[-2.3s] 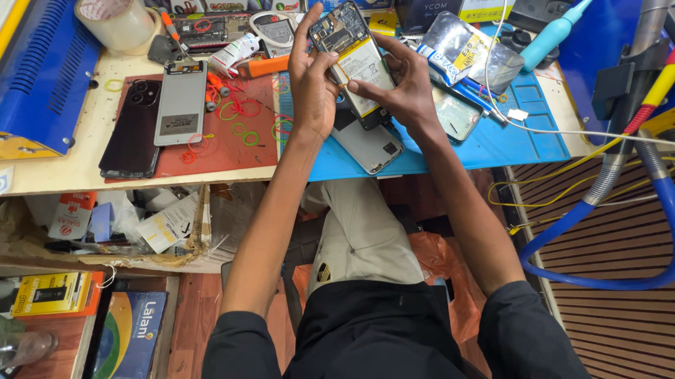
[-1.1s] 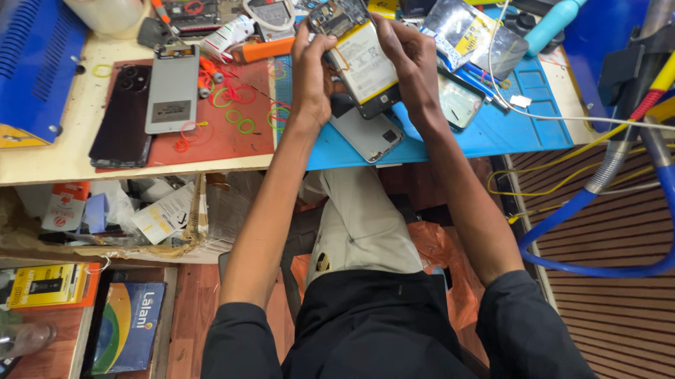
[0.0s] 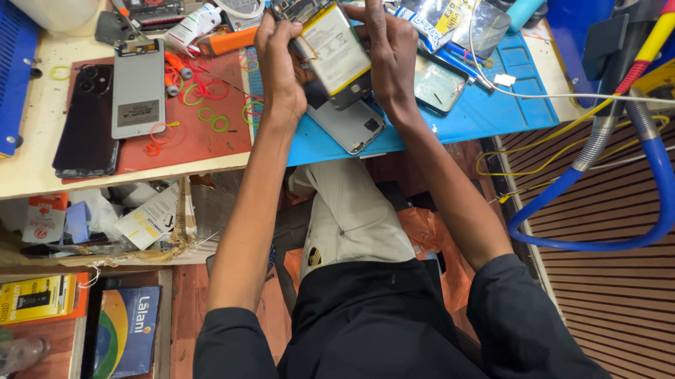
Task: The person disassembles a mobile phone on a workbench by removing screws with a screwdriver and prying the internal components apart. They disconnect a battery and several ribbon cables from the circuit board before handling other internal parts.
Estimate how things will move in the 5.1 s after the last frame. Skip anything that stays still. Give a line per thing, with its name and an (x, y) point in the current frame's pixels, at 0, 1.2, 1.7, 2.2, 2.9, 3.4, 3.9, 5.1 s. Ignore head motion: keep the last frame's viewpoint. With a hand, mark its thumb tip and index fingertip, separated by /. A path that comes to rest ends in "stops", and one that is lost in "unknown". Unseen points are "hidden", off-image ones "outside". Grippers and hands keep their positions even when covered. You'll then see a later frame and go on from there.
opened phone with exposed battery: (328, 44) (317, 57) (387, 52) (337, 35) (326, 72) (334, 73) (335, 72) (338, 70)
black motherboard cover with camera lens: hidden (364, 53) hidden hidden (386, 9) (335, 23) stops
left hand: (294, 29)/(294, 13) (289, 24)/(289, 30) (365, 32)/(353, 4) (307, 6)/(299, 0) (309, 50)/(307, 12) (324, 52)/outside (328, 50)/outside (330, 48)/outside
right hand: (376, 2)/(347, 7) (427, 77)/(428, 58) (430, 45)/(432, 31) (434, 52)/(432, 44) (384, 29)/(393, 12) (349, 43)/(350, 18) (348, 53)/(342, 27) (353, 48)/(339, 25)

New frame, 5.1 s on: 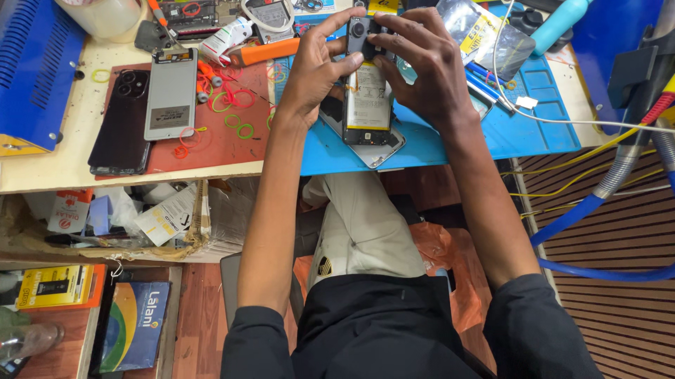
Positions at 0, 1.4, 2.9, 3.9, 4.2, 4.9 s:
black motherboard cover with camera lens: (368, 38) (371, 39) (364, 35) (356, 25) (363, 31) (363, 38)
left hand: (362, 61)/(362, 9) (356, 45)/(364, 15) (370, 38)/(368, 24) (361, 30)/(357, 20) (369, 35)/(363, 25) (370, 37)/(375, 40)
right hand: (384, 62)/(374, 40) (386, 58)/(372, 31) (391, 59)/(382, 24) (398, 55)/(383, 32) (400, 48)/(390, 36) (393, 51)/(387, 39)

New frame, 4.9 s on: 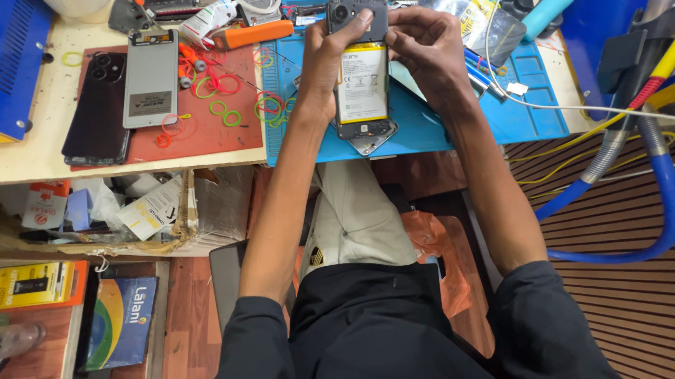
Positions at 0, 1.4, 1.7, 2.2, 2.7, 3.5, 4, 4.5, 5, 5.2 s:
opened phone with exposed battery: (361, 69) (355, 70) (352, 69) (344, 65) (334, 57) (327, 44) (332, 72) (330, 73) (323, 67) (323, 63)
black motherboard cover with camera lens: (358, 20) (347, 21) (341, 20) (328, 17) (311, 15) (301, 2) (324, 25) (320, 29) (308, 23) (305, 19)
left hand: (366, 19)/(370, 22) (353, 15)/(371, 8) (346, 12)/(365, 6) (333, 5)/(347, 4) (315, 5)/(333, 6) outside (335, 16)/outside (325, 15)/(331, 7) (311, 7)/(325, 10) (305, 3)/(323, 7)
right hand: (389, 34)/(383, 22) (383, 59)/(371, 23) (382, 65)/(371, 29) (377, 76)/(367, 40) (376, 82)/(355, 32) (376, 53)/(370, 24) (372, 37)/(376, 50) (369, 38)/(377, 43) (412, 29)/(446, 3) (445, 23)/(467, 13)

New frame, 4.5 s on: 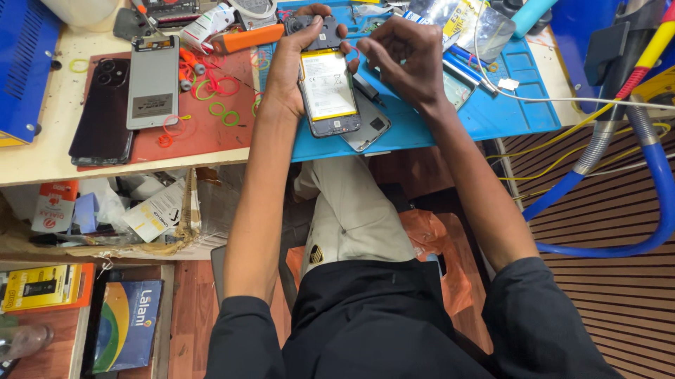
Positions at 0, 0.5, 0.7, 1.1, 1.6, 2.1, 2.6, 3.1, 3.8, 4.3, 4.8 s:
opened phone with exposed battery: (324, 76) (318, 70) (316, 66) (313, 62) (304, 58) (256, 49) (221, 78) (227, 81) (215, 90) (234, 94) (243, 96)
black motherboard cover with camera lens: (313, 33) (302, 27) (298, 23) (288, 24) (276, 22) (212, 10) (192, 27) (205, 34) (190, 41) (217, 47) (228, 49)
left hand: (318, 19)/(323, 12) (304, 11)/(317, 14) (298, 8)/(316, 11) (279, 6)/(299, 5) (268, 9)/(274, 1) (233, 26)/outside (197, 15)/(193, 4) (211, 25)/(213, 19) (198, 31)/(206, 28) (230, 38)/(233, 32) (239, 39)/(242, 35)
right hand: (361, 40)/(369, 45) (403, 31)/(435, 4) (434, 24)/(455, 14) (372, 40)/(382, 41) (385, 57)/outside (350, 55)/(379, 76) (342, 70)/(369, 83) (337, 66)/(320, 53) (306, 58)/(290, 60) (296, 54)/(277, 53) (292, 65)/(282, 59)

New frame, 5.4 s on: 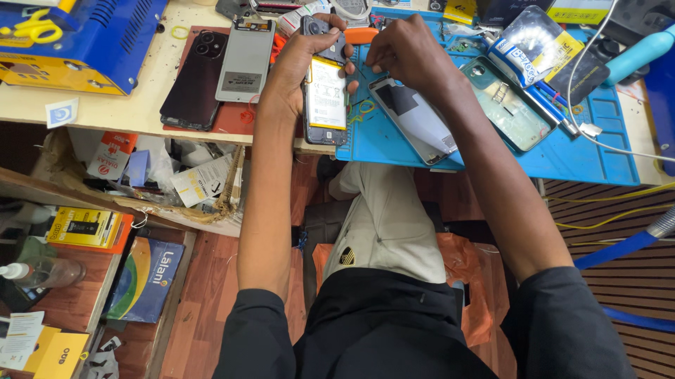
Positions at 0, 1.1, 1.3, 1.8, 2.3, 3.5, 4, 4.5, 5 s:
opened phone with exposed battery: (326, 83) (337, 82) (341, 83) (392, 89) (408, 90) (402, 97) stops
black motherboard cover with camera lens: (324, 38) (331, 34) (334, 35) (395, 42) (418, 45) (411, 52) (416, 49) (409, 50) (409, 51)
left hand: (337, 30)/(341, 25) (342, 25)/(353, 3) (345, 26)/(355, 8) (416, 34)/(416, 28) (441, 31)/(443, 34) (427, 42)/(432, 43) (411, 8)/(441, 32) (394, 8)/(430, 29) (390, 9)/(429, 33)
right hand: (383, 58)/(368, 56) (377, 77)/(372, 59) (379, 70)/(371, 55) (432, 23)/(440, 15) (451, 29)/(454, 23) (440, 41)/(444, 35) (464, 25)/(471, 20) (428, 63)/(436, 53) (422, 68)/(426, 58)

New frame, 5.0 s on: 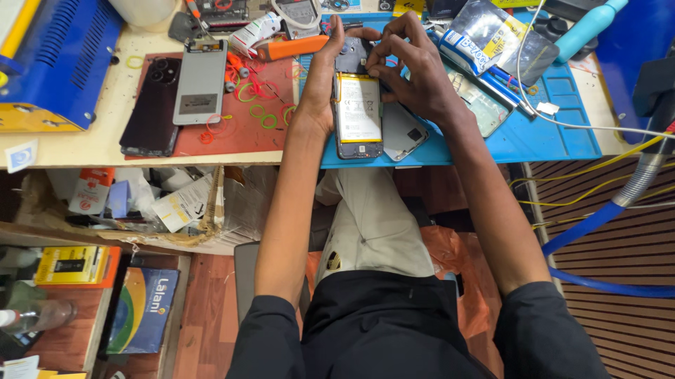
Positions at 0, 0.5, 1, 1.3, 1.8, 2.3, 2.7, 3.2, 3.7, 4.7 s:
opened phone with exposed battery: (358, 100) (358, 100) (359, 99) (358, 100) (359, 100) (356, 100) (357, 99) (358, 94) (357, 91) (305, 87)
black motherboard cover with camera lens: (356, 56) (354, 57) (354, 56) (353, 56) (355, 57) (351, 58) (350, 56) (350, 52) (347, 50) (291, 46)
grey pen-style screwdriver: (403, 100) (403, 100) (403, 100) (403, 100) (403, 100) (403, 100) (403, 100) (403, 100) (403, 100) (384, 58)
left hand: (330, 18)/(373, 36) (331, 20)/(373, 38) (331, 21)/(374, 38) (330, 21)/(373, 38) (331, 20)/(374, 38) (330, 22)/(372, 40) (328, 22)/(367, 38) (362, 56)/(365, 32) (363, 68)/(362, 24) (310, 61)/(316, 39)
right hand: (372, 70)/(374, 61) (371, 73)/(371, 64) (372, 73)/(371, 64) (371, 73)/(373, 63) (372, 75)/(374, 62) (372, 81)/(368, 65) (376, 77)/(366, 67) (386, 63)/(377, 52) (418, 29)/(418, 26) (401, 66)/(397, 58)

